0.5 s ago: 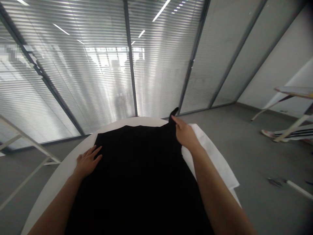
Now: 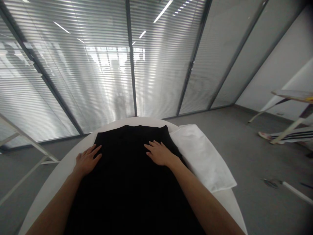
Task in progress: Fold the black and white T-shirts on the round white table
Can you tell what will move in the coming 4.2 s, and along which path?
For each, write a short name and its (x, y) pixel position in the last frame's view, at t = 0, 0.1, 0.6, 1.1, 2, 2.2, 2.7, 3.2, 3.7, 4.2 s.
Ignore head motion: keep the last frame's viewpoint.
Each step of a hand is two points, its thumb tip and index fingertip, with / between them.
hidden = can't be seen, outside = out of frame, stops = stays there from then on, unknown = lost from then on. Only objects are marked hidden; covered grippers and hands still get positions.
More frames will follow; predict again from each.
black T-shirt with pink lettering: (134, 175) (135, 175) (134, 176) (134, 176) (132, 174) (124, 173) (121, 175) (130, 186) (130, 191) (133, 195)
left hand: (100, 153)/(101, 146) (100, 153)/(101, 146) (100, 153)/(101, 145) (100, 153)/(100, 145) (97, 140)/(95, 140) (87, 138)/(84, 140) (87, 146)/(82, 141) (107, 167)/(107, 155) stops
right hand: (147, 152)/(144, 145) (146, 148)/(146, 138) (145, 146)/(146, 138) (149, 148)/(152, 139) (148, 147)/(151, 139) (143, 145)/(145, 137) (154, 152)/(152, 143) (179, 205)/(176, 186) (189, 229)/(194, 227) outside

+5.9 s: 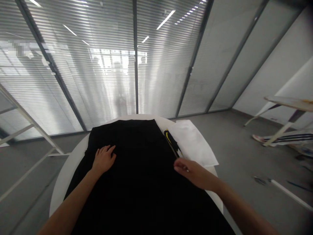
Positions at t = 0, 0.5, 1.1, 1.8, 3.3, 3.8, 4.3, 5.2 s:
black T-shirt with pink lettering: (135, 172) (133, 168) (131, 159) (130, 158) (129, 153) (112, 160) (109, 154) (113, 161)
left hand: (114, 154)/(115, 146) (121, 149)/(120, 142) (132, 139)/(130, 133) (131, 138)/(130, 133) (136, 115)/(137, 119) (110, 111)/(111, 116) unknown
right hand: (177, 167)/(176, 169) (156, 134)/(157, 131) (157, 130)/(158, 128) (156, 132)/(157, 133) (147, 141)/(147, 141) (112, 142)/(111, 142) (88, 164)/(89, 157) (133, 138)/(132, 137)

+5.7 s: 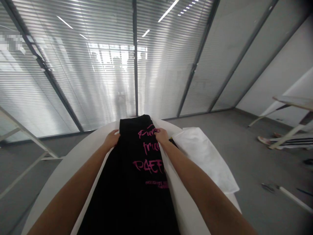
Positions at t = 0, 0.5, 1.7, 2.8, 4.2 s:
black T-shirt with pink lettering: (135, 171) (137, 176) (146, 196) (145, 196) (146, 207)
left hand: (119, 134)/(118, 131) (114, 168)/(111, 164) outside/(106, 210) outside/(182, 227) outside
right hand: (155, 133)/(154, 129) (154, 153)/(152, 147) (194, 225)/(190, 202) outside outside

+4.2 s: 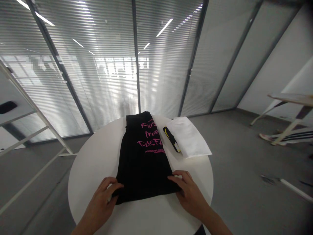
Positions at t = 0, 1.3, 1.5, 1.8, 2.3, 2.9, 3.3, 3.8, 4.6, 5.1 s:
black T-shirt with pink lettering: (144, 159) (145, 165) (145, 166) (145, 165) (144, 163) (143, 154) (142, 146) (142, 148) (142, 147) (142, 145)
left hand: (114, 195)/(123, 187) (118, 168)/(122, 169) (125, 146)/(125, 142) (129, 148)/(126, 143) (126, 144)/(120, 142) unknown
right hand: (183, 192)/(168, 179) (176, 173)/(170, 173) (162, 152)/(160, 147) (158, 147)/(161, 144) (158, 146)/(161, 144) (152, 129)/(154, 127) (149, 118)/(150, 116) (152, 120)/(154, 116) (150, 119)/(152, 117) (153, 117)/(153, 113)

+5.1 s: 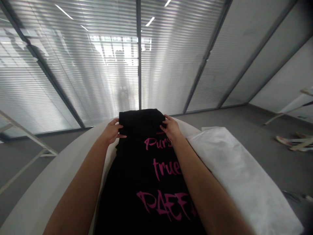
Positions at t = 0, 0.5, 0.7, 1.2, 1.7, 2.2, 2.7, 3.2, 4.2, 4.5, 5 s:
black T-shirt with pink lettering: (144, 174) (144, 175) (144, 174) (145, 175) (145, 176) (146, 185) (151, 195) (146, 195) (146, 197) stops
left hand: (126, 126)/(123, 121) (124, 128)/(126, 120) (124, 125)/(124, 118) (122, 126)/(121, 119) (123, 125)/(122, 120) (118, 135)/(123, 132) (115, 148)/(124, 144) (136, 149)/(136, 139) (113, 145)/(115, 143) (115, 144)/(115, 141) (118, 149)/(120, 142)
right hand: (163, 122)/(164, 115) (159, 122)/(159, 120) (162, 115)/(163, 111) (169, 117)/(169, 108) (167, 118)/(167, 108) (173, 131)/(173, 128) (179, 145)/(176, 146) (145, 147)/(146, 136) (164, 148)/(168, 148) (165, 150)/(169, 141) (174, 149)/(169, 142)

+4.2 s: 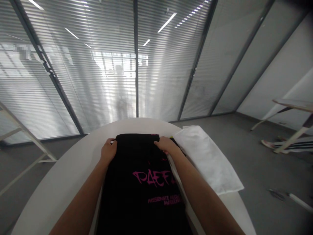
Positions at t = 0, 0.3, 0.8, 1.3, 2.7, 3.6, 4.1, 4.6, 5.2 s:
left hand: (115, 141)/(116, 140) (116, 139)/(116, 137) (119, 143)/(120, 139) (121, 140)/(118, 136) (118, 143)/(120, 134) (113, 137)/(112, 129) stops
right hand: (154, 142)/(158, 143) (156, 144)/(159, 138) (163, 143)/(159, 139) (148, 141)/(151, 134) (158, 135)/(156, 132) (155, 128)/(154, 127) (158, 124)/(156, 125) stops

